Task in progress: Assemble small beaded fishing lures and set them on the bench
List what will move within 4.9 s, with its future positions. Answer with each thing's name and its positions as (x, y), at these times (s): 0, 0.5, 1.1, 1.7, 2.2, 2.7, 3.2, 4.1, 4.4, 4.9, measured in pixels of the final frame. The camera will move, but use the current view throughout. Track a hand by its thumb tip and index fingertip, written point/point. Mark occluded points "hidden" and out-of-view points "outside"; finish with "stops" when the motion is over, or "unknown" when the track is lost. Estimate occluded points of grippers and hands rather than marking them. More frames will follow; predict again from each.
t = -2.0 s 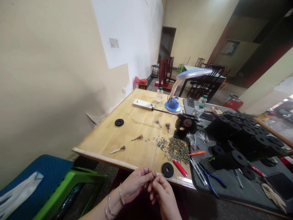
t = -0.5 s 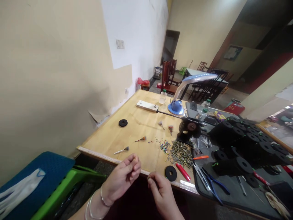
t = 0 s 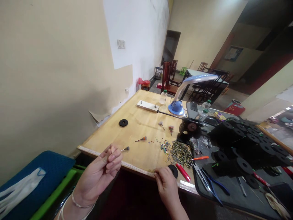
grey bristle bundle with white stem: (126, 149) (126, 149) (126, 149) (126, 149) (126, 150) (140, 186) (144, 189) (144, 190) (144, 190) (141, 186)
thin fishing line with beaded end: (154, 172) (156, 169) (159, 169) stops
left hand: (117, 153)/(110, 153) (116, 148)/(111, 153) (143, 187)/(143, 195) (143, 180)/(142, 187) (124, 150)/(126, 152) (145, 184)/(140, 188) (149, 189)/(143, 193) (150, 190)/(145, 194) (149, 189)/(144, 193) (148, 186)/(144, 192)
right hand: (157, 173)/(154, 176) (160, 169)/(156, 171) (164, 187)/(163, 174) (145, 189)/(147, 197) (154, 181)/(154, 187) (150, 183)/(150, 190) (147, 184)/(148, 191) (147, 185)/(148, 192) (148, 184)/(149, 191) (148, 186)/(148, 195)

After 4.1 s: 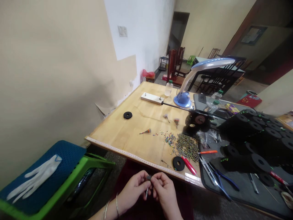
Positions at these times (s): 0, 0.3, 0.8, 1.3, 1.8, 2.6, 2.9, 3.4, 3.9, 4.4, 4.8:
grey bristle bundle with white stem: (148, 181) (148, 181) (145, 177) (146, 177) (146, 177) (148, 181) (148, 181) (142, 178) (140, 167) (144, 173) (142, 173)
left hand: (154, 181)/(149, 184) (153, 180)/(149, 183) (153, 177)/(148, 182) (152, 178)/(148, 182) (152, 178)/(148, 182) (153, 183)/(150, 187) (153, 184)/(150, 187) (151, 179)/(150, 183) (143, 167)/(146, 170) (153, 177)/(150, 180) (151, 175)/(150, 181)
right hand: (152, 176)/(152, 182) (152, 176)/(153, 181) (152, 177)/(153, 185) (150, 178)/(152, 187) (150, 177)/(152, 186) (156, 174)/(156, 180) (157, 174)/(157, 179) (152, 179)/(152, 183) (153, 188)/(156, 191) (153, 182)/(155, 189) (152, 179)/(153, 173)

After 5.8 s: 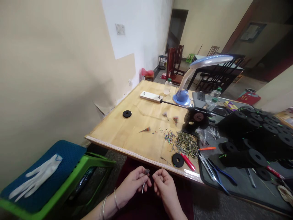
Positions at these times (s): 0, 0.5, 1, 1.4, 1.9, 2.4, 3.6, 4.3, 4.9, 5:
left hand: (151, 175)/(148, 177) (153, 178)/(150, 182) (153, 178)/(150, 183) (153, 178)/(151, 181) (151, 173)/(147, 176) (151, 173)/(147, 177) (150, 173)/(147, 177) (150, 175)/(148, 179) (152, 178)/(150, 184) (152, 178)/(150, 184)
right hand: (153, 172)/(155, 178) (152, 173)/(153, 178) (152, 173)/(154, 179) (153, 173)/(154, 179) (150, 177)/(153, 184) (150, 176)/(153, 184) (150, 176)/(154, 184) (150, 175)/(153, 183) (152, 172)/(153, 179) (152, 172)/(153, 179)

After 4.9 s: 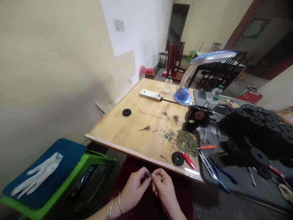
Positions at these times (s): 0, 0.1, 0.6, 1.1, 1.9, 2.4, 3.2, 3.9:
grey bristle bundle with white stem: (148, 175) (148, 175) (148, 175) (147, 174) (146, 172) (146, 173) (144, 165) (143, 164)
left hand: (152, 177)/(150, 183) (152, 177)/(150, 182) (153, 178)/(151, 182) (151, 178)/(150, 181) (150, 174)/(149, 178) (151, 174)/(150, 179) (147, 165)/(151, 167) (153, 168)/(150, 173)
right hand: (151, 171)/(153, 177) (152, 170)/(153, 178) (155, 170)/(154, 176) (156, 170)/(155, 176) (153, 172)/(153, 179) (153, 172)/(153, 179) (154, 181)/(156, 185) (153, 174)/(154, 181)

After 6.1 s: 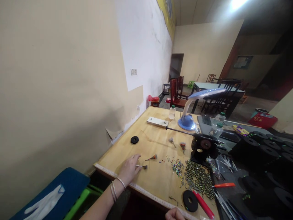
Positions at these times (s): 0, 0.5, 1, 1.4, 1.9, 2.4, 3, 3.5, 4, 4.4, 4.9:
orange bristle bundle with dark stem: (152, 158) (155, 158) (158, 174) (154, 207) (153, 214) (152, 214) (152, 216) (152, 214) stops
left hand: (139, 167)/(141, 158) (153, 159)/(155, 160) (160, 175)/(159, 176) (164, 215)/(159, 215) outside outside outside outside (157, 218)/outside stops

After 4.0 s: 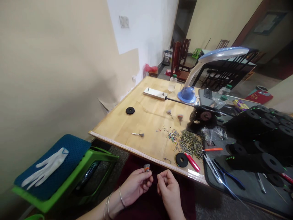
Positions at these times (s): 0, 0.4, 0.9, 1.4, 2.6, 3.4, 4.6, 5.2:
orange bristle bundle with dark stem: (146, 169) (147, 169) (147, 169) (148, 170) (151, 172) (149, 175) (147, 175) (146, 175)
left hand: (153, 172)/(150, 174) (153, 172)/(150, 175) (154, 172)/(150, 175) (156, 174)/(152, 177) (158, 178)/(154, 179) (157, 181)/(154, 181) (155, 180)/(152, 181) (152, 181)/(153, 183)
right hand: (157, 173)/(159, 180) (156, 173)/(158, 181) (156, 173)/(159, 180) (155, 173)/(156, 179) (160, 171)/(162, 177) (161, 171)/(162, 177) (163, 170)/(164, 176) (160, 172)/(161, 178)

